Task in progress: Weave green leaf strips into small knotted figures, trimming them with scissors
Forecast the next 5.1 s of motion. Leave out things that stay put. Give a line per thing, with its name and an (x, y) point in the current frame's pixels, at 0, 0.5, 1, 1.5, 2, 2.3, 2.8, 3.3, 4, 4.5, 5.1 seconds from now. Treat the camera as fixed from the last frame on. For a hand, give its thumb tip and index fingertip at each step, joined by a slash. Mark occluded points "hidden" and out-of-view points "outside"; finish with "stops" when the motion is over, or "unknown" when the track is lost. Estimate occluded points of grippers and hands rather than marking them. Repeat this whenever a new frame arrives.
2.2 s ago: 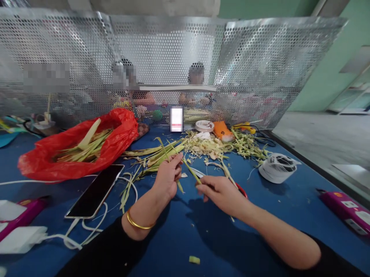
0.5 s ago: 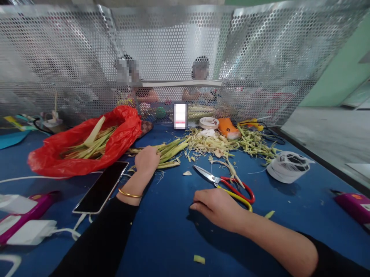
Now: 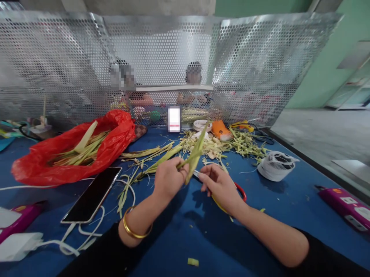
bunch of thin green leaf strips: (179, 166) (188, 171) (180, 167) (187, 174) (188, 174) (190, 174) (189, 173) (188, 176) (171, 173) (187, 179) (184, 178)
wide tapered green-yellow leaf: (195, 155) (204, 172) (199, 174) (204, 176) (204, 176) (205, 176) (207, 170) (213, 162) (243, 148) (208, 178) (205, 181)
left hand: (150, 165)/(149, 173) (164, 175)/(160, 176) (161, 166)/(155, 173) (172, 173)/(162, 176) (171, 171)/(162, 179) (171, 173)/(162, 178) (167, 169)/(162, 176) (164, 168)/(157, 175) (142, 161)/(137, 167) (171, 174)/(161, 176) (166, 173)/(159, 177)
right hand: (162, 175)/(166, 176) (164, 176)/(172, 180) (166, 176)/(175, 184) (166, 176)/(174, 182) (168, 177)/(170, 182) (168, 176)/(172, 182) (173, 172)/(175, 177) (184, 164)/(182, 166) (204, 151)/(203, 151) (167, 175)/(172, 177) (168, 177)/(175, 183)

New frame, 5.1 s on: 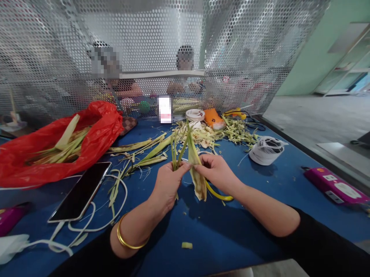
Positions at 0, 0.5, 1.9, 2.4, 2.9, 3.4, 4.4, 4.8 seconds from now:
bunch of thin green leaf strips: (175, 166) (176, 166) (158, 156) (163, 151) (169, 149) (168, 156) (175, 162) (185, 167)
left hand: (157, 163)/(151, 167) (159, 164)/(153, 168) (129, 147)/(125, 153) (126, 143)/(128, 148) (139, 150)/(139, 157) (139, 150)/(138, 158) (144, 156)/(146, 162) (161, 168)/(159, 175)

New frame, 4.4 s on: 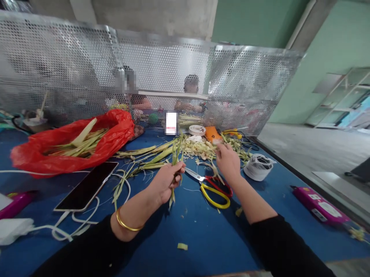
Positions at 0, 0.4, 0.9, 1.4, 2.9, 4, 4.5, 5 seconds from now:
bunch of thin green leaf strips: (175, 169) (183, 173) (188, 178) (181, 174) (173, 165) (170, 169) (165, 166) (166, 167)
left hand: (148, 162)/(149, 167) (162, 172)/(160, 179) (157, 163)/(157, 174) (158, 167)/(153, 170) (151, 158)/(149, 165) (136, 151)/(138, 158) (130, 145)/(134, 155) (130, 145)/(136, 156)
right hand: (180, 152)/(178, 146) (162, 156)/(162, 159) (170, 151)/(170, 155) (165, 154)/(165, 153) (150, 169)/(153, 179) (138, 185)/(142, 194) (136, 199)/(140, 195) (133, 208)/(142, 196)

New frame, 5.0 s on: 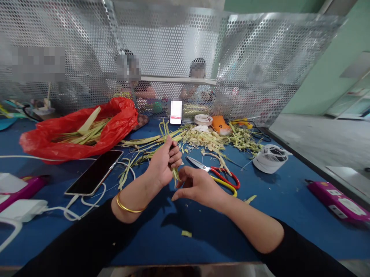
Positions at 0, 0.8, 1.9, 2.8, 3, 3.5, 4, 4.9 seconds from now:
bunch of thin green leaf strips: (172, 156) (172, 157) (173, 156) (200, 171) (203, 169) (182, 185) (164, 189) hidden
left hand: (133, 133)/(139, 145) (135, 134)/(140, 147) (139, 136)/(142, 149) (162, 151)/(171, 173) (173, 167)/(166, 179) (168, 161)/(165, 173) (151, 158)/(144, 170) unknown
right hand: (136, 197)/(146, 185) (135, 195)/(147, 185) (137, 191)/(148, 184) (171, 141)/(168, 151) (173, 140)/(171, 149) (162, 149)/(161, 160) (188, 137)/(185, 143) (174, 143)/(171, 143)

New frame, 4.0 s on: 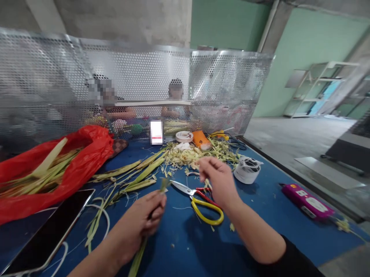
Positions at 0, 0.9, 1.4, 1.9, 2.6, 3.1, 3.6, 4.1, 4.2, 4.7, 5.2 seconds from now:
bunch of thin green leaf strips: (149, 227) hidden hidden (131, 203) (135, 205) (134, 205) (129, 204) (128, 214) (132, 221) (159, 213) (159, 213)
wide tapered green-yellow leaf: hidden hidden hidden hidden (148, 139) (150, 147) stops
narrow pale yellow leaf: hidden hidden hidden hidden (122, 162) (122, 162) (122, 162) (144, 157) (155, 160) (173, 173) (176, 189)
right hand: (166, 163)/(165, 169) (158, 163)/(155, 163) (142, 163)/(142, 160) (128, 148)/(128, 151) (123, 147)/(124, 148) (117, 165)/(117, 167) (116, 161)/(115, 162) (130, 155)/(130, 159) (141, 165)/(141, 169) (136, 184)/(142, 189) (140, 196)/(141, 194)

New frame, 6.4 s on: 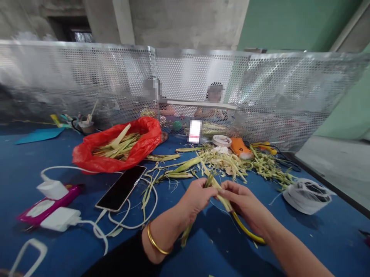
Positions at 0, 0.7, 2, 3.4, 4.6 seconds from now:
bunch of thin green leaf strips: (197, 209) (202, 211) (199, 204) (201, 217) (200, 218)
wide tapered green-yellow leaf: (187, 149) (187, 149) (223, 164) (215, 192) (216, 194)
narrow pale yellow leaf: (216, 187) (209, 162) (174, 179) stops
left hand: (182, 194)/(180, 191) (184, 182)/(183, 195) (169, 169)/(172, 179) (188, 185)/(177, 188) (187, 185)/(179, 191)
right hand: (183, 190)/(187, 197) (181, 172)/(188, 179) (186, 155)/(180, 154) (183, 190)/(187, 198) (185, 189)/(189, 200)

